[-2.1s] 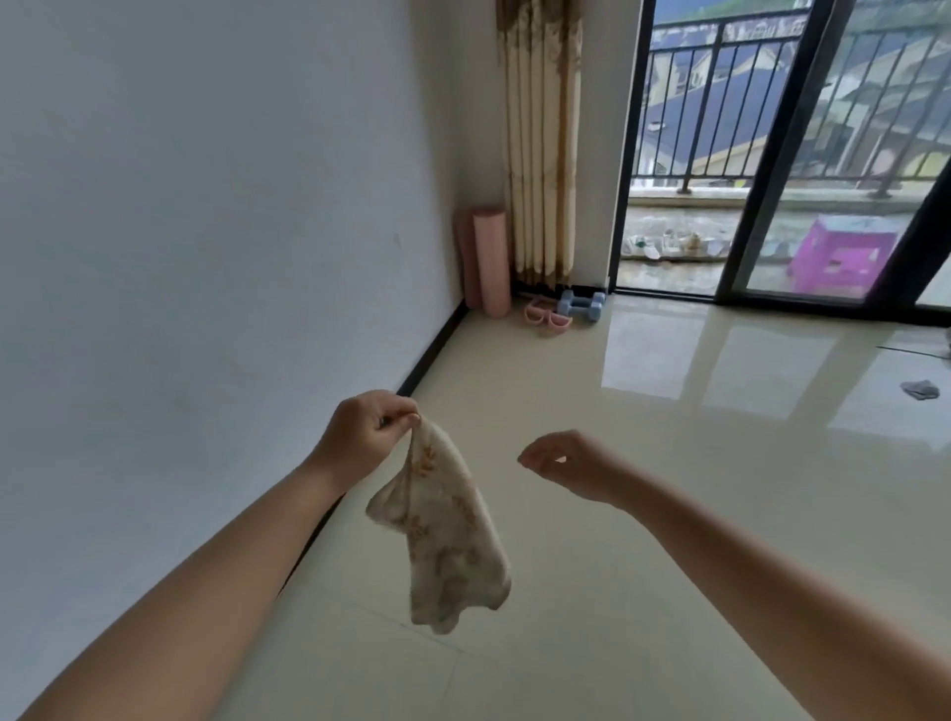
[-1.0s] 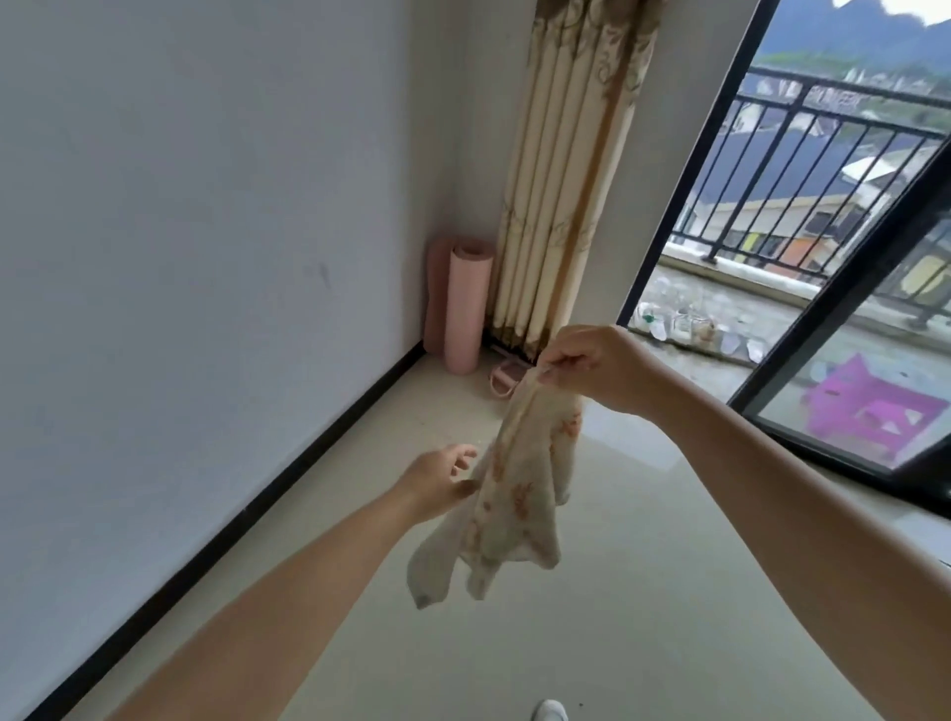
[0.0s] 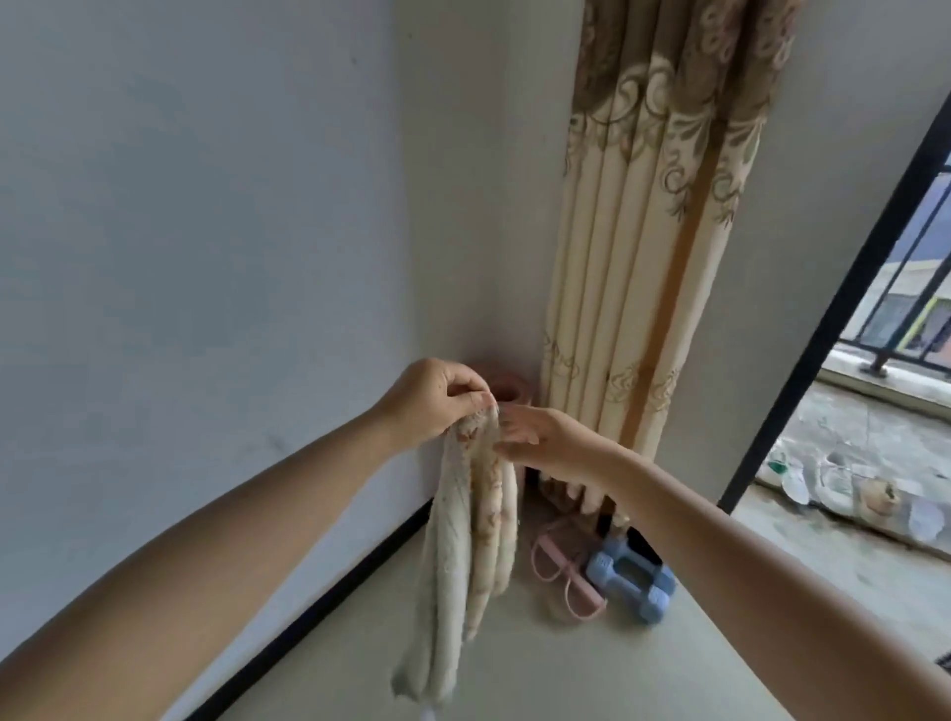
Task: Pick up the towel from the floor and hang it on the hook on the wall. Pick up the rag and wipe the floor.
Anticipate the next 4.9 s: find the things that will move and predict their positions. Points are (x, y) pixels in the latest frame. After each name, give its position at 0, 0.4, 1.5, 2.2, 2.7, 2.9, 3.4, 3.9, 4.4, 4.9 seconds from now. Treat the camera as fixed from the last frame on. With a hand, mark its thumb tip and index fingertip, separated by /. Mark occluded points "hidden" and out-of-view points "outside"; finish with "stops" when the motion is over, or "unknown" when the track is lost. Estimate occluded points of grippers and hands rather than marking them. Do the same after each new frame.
cream towel with orange leaf pattern: (468, 543) (393, 382) (119, 42) (164, 162) (164, 162) hidden hidden hidden hidden hidden
left hand: (486, 395)/(491, 400) (324, 249)/(328, 241) outside outside outside outside unknown
right hand: (493, 451)/(479, 423) (359, 208)/(352, 217) outside outside outside outside unknown

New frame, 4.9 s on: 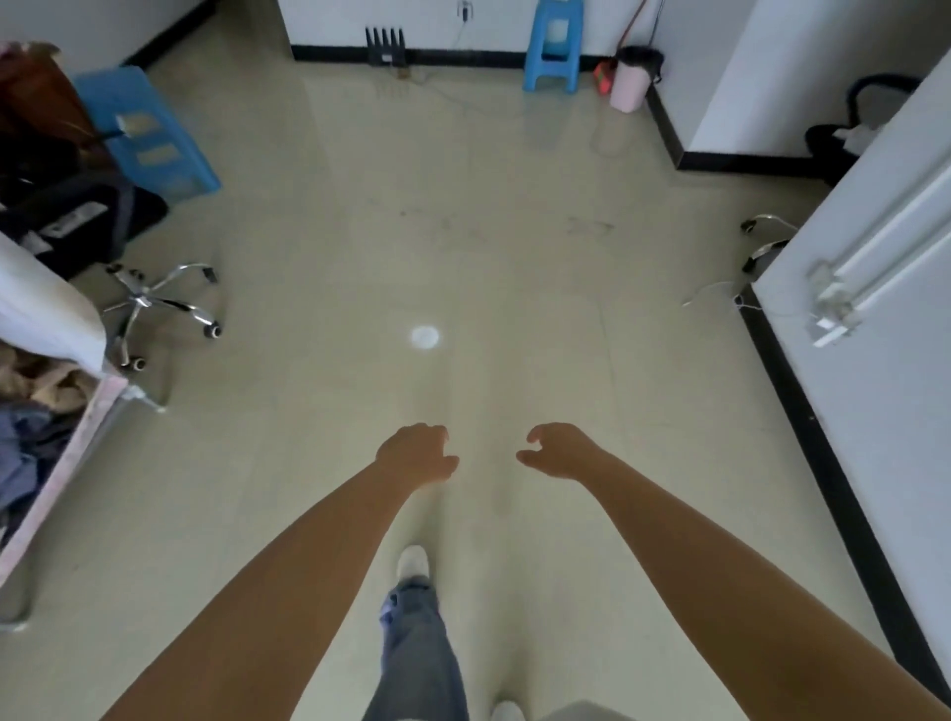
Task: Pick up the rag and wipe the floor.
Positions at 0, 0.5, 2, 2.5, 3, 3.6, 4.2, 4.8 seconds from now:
left hand: (452, 454)/(442, 435) (439, 236)/(434, 236) outside outside outside outside (556, 6)/(553, 9) (552, 8)/(551, 12)
right hand: (518, 452)/(531, 438) (489, 237)/(503, 242) outside outside outside outside (572, 8)/(573, 13) (565, 11)/(566, 11)

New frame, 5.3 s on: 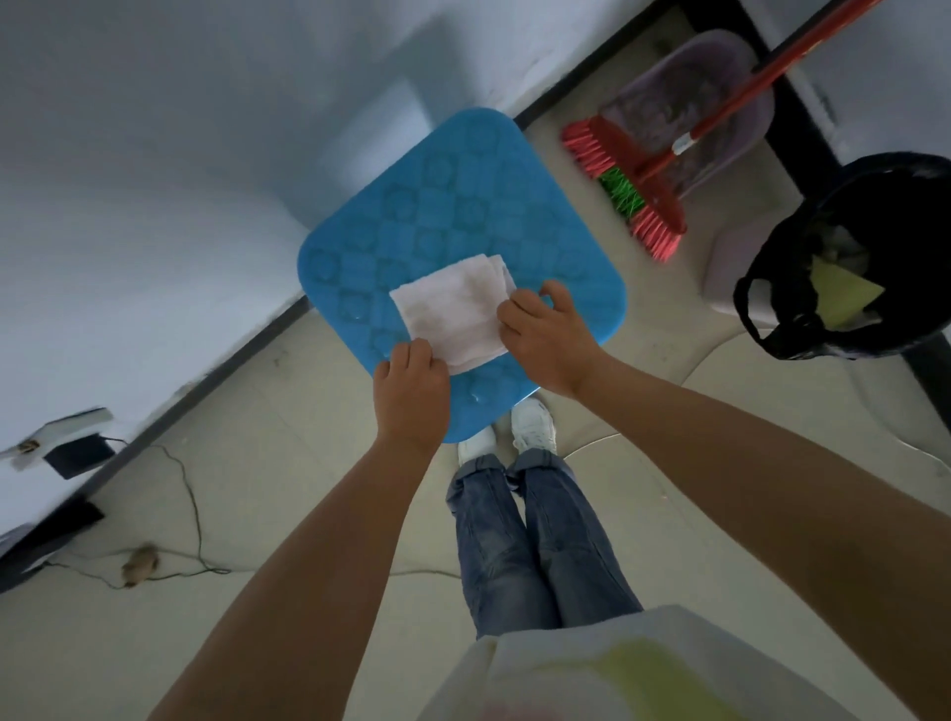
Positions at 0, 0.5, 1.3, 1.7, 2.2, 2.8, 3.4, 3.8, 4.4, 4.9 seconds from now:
small folded white rag: (455, 312) (610, 512) outside outside outside outside outside outside outside outside
left hand: (420, 433)/(429, 411) (477, 523)/(511, 515) outside outside outside outside outside outside outside outside
right hand: (532, 325)/(529, 346) (687, 557)/(675, 553) outside outside outside outside outside outside outside outside

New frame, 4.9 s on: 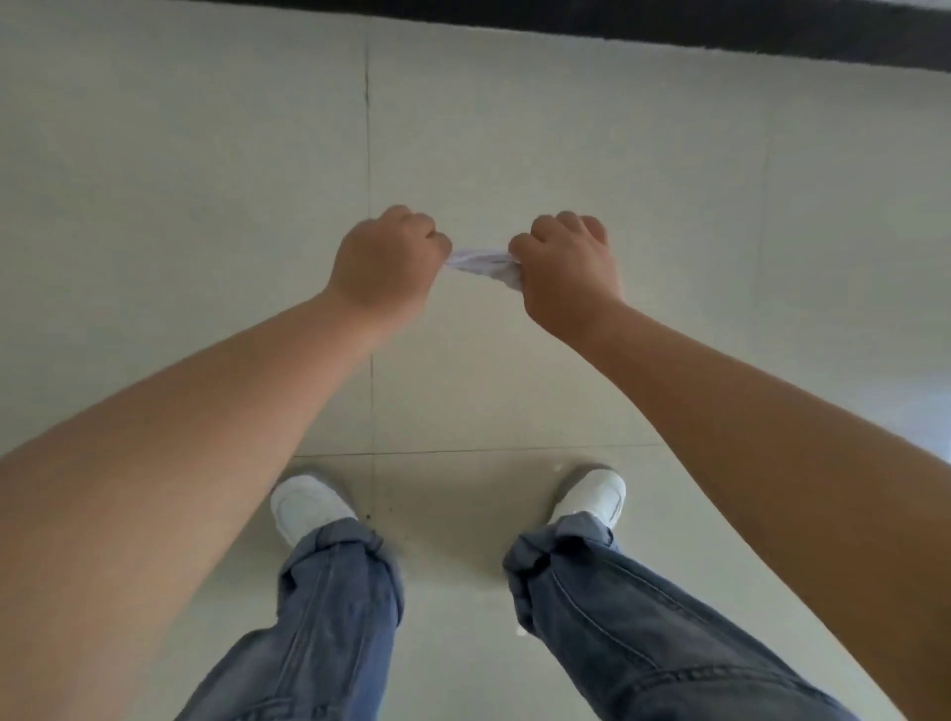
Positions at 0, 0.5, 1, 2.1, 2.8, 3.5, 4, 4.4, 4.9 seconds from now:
small folded white rag: (484, 266) (482, 342) (486, 338) (589, 349) (613, 328) (569, 296) (525, 206) (627, 236) (518, 189)
left hand: (381, 310)/(400, 293) (449, 357)/(433, 363) (468, 351)/(450, 342) (541, 361)/(546, 357) (602, 296)/(604, 293) (538, 292)/(526, 299) (481, 228)/(486, 219) (587, 252)/(580, 250) (476, 213)/(468, 208)
right hand: (543, 280)/(531, 262) (537, 378)/(537, 360) (514, 375)/(523, 364) (621, 365)/(615, 343) (634, 348)/(638, 304) (598, 315)/(592, 300) (558, 211)/(555, 182) (654, 251)/(653, 218) (559, 195)/(546, 182)

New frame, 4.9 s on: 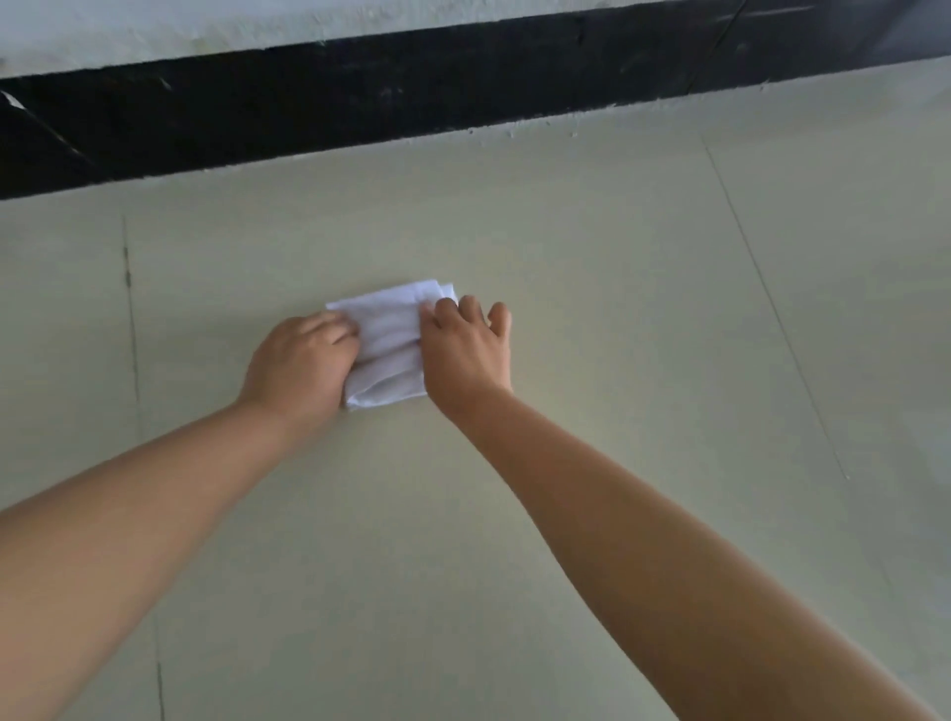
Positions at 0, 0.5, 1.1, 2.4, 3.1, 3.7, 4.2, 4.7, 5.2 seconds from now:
small folded white rag: (389, 342) (515, 261) (388, 407) (341, 282) (185, 647) (481, 633) (606, 682) (629, 562) (567, 657)
left hand: (331, 392)/(322, 387) (479, 274)/(482, 266) (334, 458)/(334, 464) (273, 296)/(290, 320) (133, 675)/(146, 664) (402, 668)/(392, 683) (553, 652)/(526, 655) (578, 543)/(557, 556) (516, 616)/(500, 627)
right hand: (450, 334)/(432, 320) (552, 253)/(538, 216) (455, 418)/(438, 382) (386, 274)/(376, 242) (266, 654)/(256, 645) (559, 636)/(528, 576) outside (687, 558)/(670, 540) (627, 684)/(607, 658)

